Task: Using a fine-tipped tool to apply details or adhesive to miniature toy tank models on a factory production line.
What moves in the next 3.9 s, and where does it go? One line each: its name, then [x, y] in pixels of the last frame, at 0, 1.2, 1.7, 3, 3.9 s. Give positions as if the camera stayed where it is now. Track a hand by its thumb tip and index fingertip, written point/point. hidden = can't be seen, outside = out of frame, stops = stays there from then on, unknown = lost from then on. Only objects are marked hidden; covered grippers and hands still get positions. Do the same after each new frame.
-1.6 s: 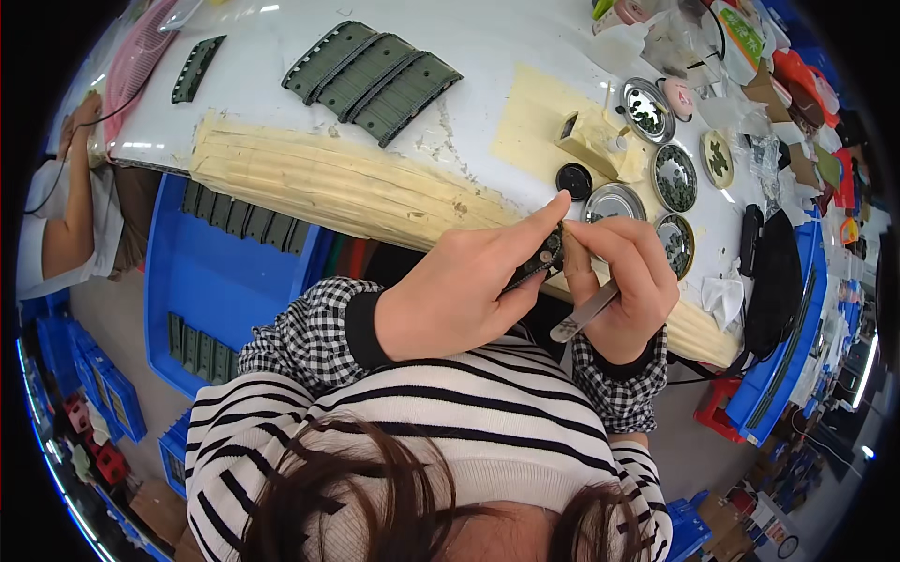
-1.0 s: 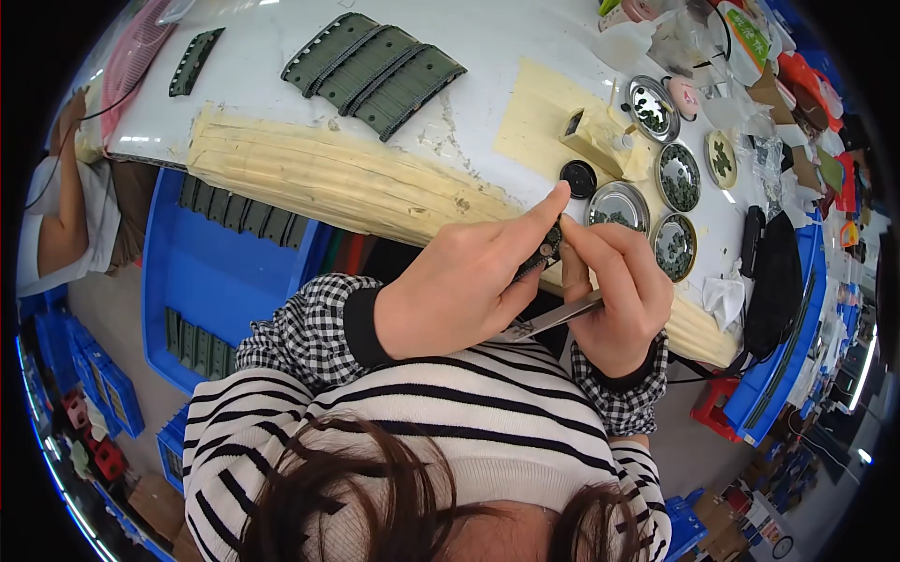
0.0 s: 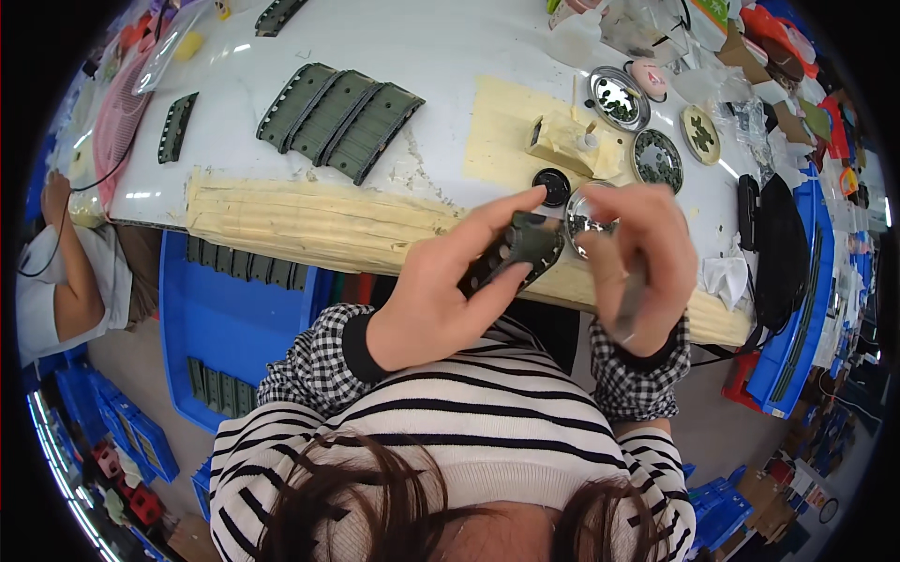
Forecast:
metal tweezers: [630, 298] [694, 240] hidden [624, 176] [574, 326]
green toy tank hull: [517, 250] [500, 268] [501, 208] [494, 233] [495, 226]
thin glue applicator stick: [589, 131] [595, 185] [604, 139] [599, 138] [597, 131]
left hand: [517, 268]/[533, 187] [489, 204]/[541, 199] [492, 223]/[503, 152] [470, 193]/[513, 168] [492, 249]/[495, 183]
right hand: [575, 231]/[589, 193] [622, 180]/[602, 167] [620, 144]/[624, 133] [617, 142]/[621, 132] [553, 229]/[563, 198]

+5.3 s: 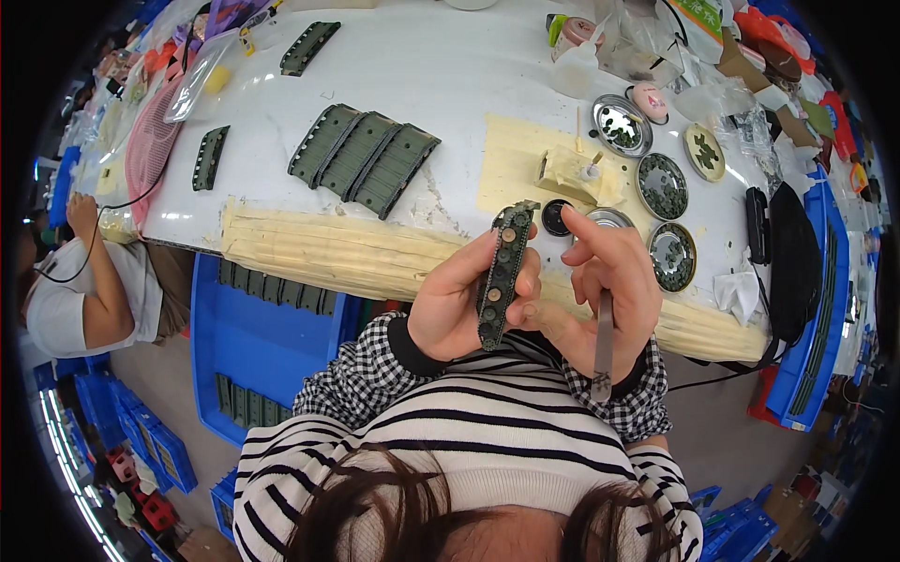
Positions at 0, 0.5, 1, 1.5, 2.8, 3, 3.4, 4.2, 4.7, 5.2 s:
metal tweezers: [603, 344] [752, 295] [748, 366] [672, 382] [745, 295] [761, 307] [764, 307] [759, 305] [753, 299] [750, 296]
green toy tank hull: [503, 273] [520, 285] [544, 304] [552, 333] [523, 268] [532, 269] [534, 240] [491, 220] stops
crumpled white tissue: [735, 292] [731, 285] [728, 290] [626, 317] [726, 283] stops
left hand: [491, 232]/[536, 224] [506, 241]/[555, 242] [541, 261]/[586, 275] [556, 292]/[588, 312] [488, 239]/[542, 241] [510, 255]/[550, 247] [531, 265]/[540, 218] [503, 245]/[479, 184] [501, 241]/[478, 180] [501, 243]/[484, 190]
right hand: [517, 307]/[568, 210] [745, 276]/[755, 261] [728, 309]/[742, 301] [633, 305]/[643, 301] [736, 289]/[746, 295] [755, 289]/[759, 295] [759, 292]/[765, 290] [754, 293]/[758, 285] [747, 285]/[751, 277] [745, 282]/[747, 274]

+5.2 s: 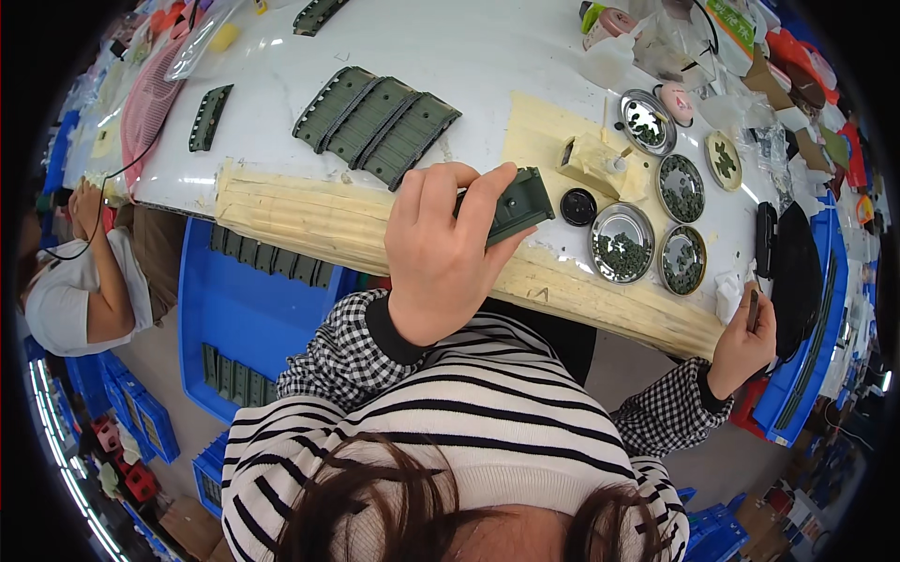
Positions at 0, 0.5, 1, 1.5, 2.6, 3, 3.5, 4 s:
metal tweezers: [752, 309] [750, 306] [747, 300] [740, 299] [763, 344] [774, 338] [754, 341] [741, 349]
green toy tank hull: [513, 204] [481, 158] [462, 163] [430, 147] stops
green toy tank hull: [319, 14] [319, 14] [319, 14] [319, 14] [467, 15] [450, 36] stops
left hand: [516, 227]/[507, 170] [496, 187]/[468, 144] [462, 153]/[445, 132] [479, 172]/[459, 123] [470, 25]/outside [244, 259]/[212, 222] [307, 415]/[273, 388] [300, 413]/[288, 409]
right hand: [749, 295]/[752, 287] [748, 286]/[750, 283] [742, 288]/[745, 275] [736, 288]/[739, 274] [767, 308]/[742, 278] [785, 305]/[739, 242] [754, 309]/[701, 231] [741, 321]/[689, 250]

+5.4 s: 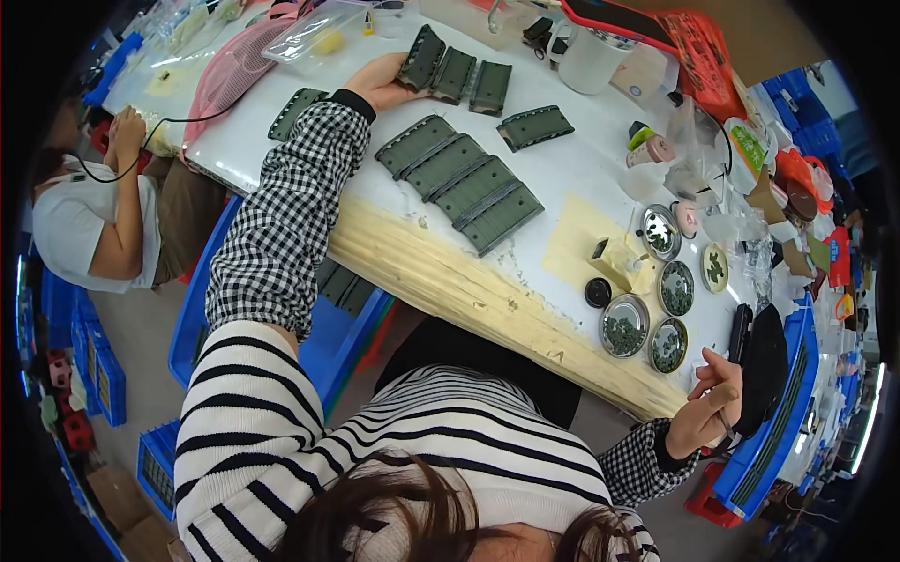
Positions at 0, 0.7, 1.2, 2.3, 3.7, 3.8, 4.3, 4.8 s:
metal tweezers: [724, 419] [719, 417] [717, 413] [708, 401] [704, 417] [704, 419] [700, 421] [696, 419]
bunch of three green tank hulls: [453, 73] [467, 76] [488, 82] [475, 78] stops
green toy tank hull: hidden hidden hidden [251, 371] [565, 157] stops
green toy tank hull: hidden hidden hidden [235, 361] [580, 142] [582, 140] [578, 115] [565, 116]
left hand: [412, 52]/[430, 53] [437, 47]/[428, 42] [444, 57]/[433, 48] [262, 379]/[230, 360] [591, 133]/[582, 128] [592, 140]/[571, 114] [572, 125]/[576, 95] [564, 110]/[562, 107]
right hand: [739, 390]/[709, 352] [732, 387]/[704, 348] [726, 379]/[696, 342] [714, 375]/[678, 328] [716, 389]/[680, 352] [716, 391]/[680, 353] [711, 394]/[677, 355] [708, 386]/[675, 354]

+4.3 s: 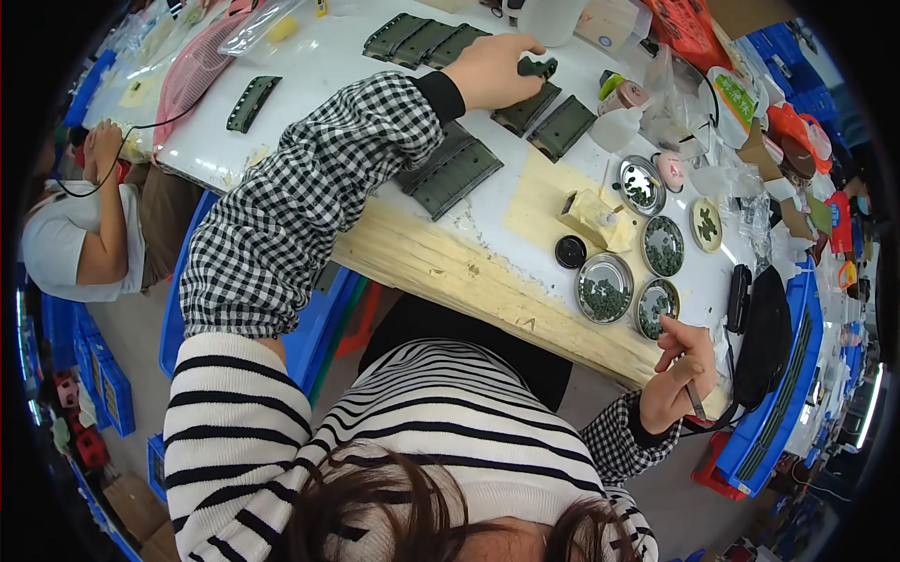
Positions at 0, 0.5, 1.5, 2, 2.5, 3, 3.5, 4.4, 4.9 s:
metal tweezers: [693, 395] [689, 392] [687, 388] [686, 385] [706, 380] [682, 385] [682, 427] [659, 320] [667, 330]
green toy tank hull: [536, 66] [519, 67] [505, 76] [491, 74] [476, 79] stops
green toy tank hull: hidden hidden hidden hidden hidden [199, 328] [216, 256] [485, 223] [544, 260]
left hand: [533, 79]/[537, 49] [520, 62]/[521, 61] [507, 72]/[511, 60] [497, 69]/[480, 34] [180, 180]/[164, 170] [207, 342]/[186, 323] [189, 277]/[214, 235] [485, 219]/[492, 190] [534, 254]/[541, 270]

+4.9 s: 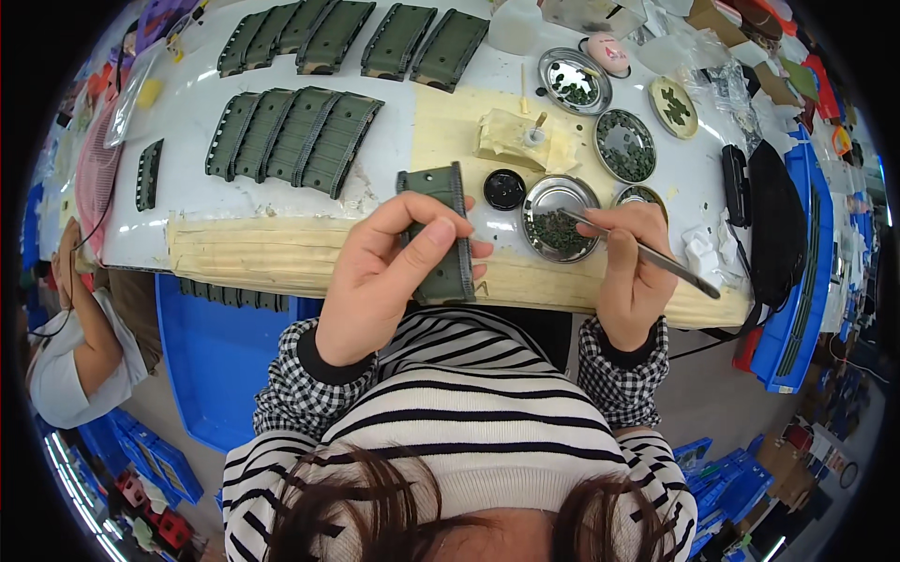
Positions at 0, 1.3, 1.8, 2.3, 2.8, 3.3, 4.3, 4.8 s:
metal tweezers: [651, 256] [598, 273] [597, 271] [628, 251] [593, 220] [619, 264] [593, 294] [588, 300]
green toy tank hull: [437, 233] [468, 261] [468, 261] [439, 246] [398, 237] [398, 228] [416, 231] [418, 232]
left hand: [440, 220]/[462, 233] [452, 217]/[476, 267] [448, 222]/[476, 269] [438, 235]/[425, 162] [405, 230]/[413, 181] [397, 222]/[407, 177] [407, 223]/[428, 184] [410, 224]/[427, 187]
right hand: [601, 229]/[590, 219] [551, 263]/[515, 242] [556, 258]/[513, 241] [587, 222]/[551, 211] [543, 198]/[533, 192] [569, 227]/[552, 217] [537, 267]/[511, 251] [523, 269]/[508, 256]

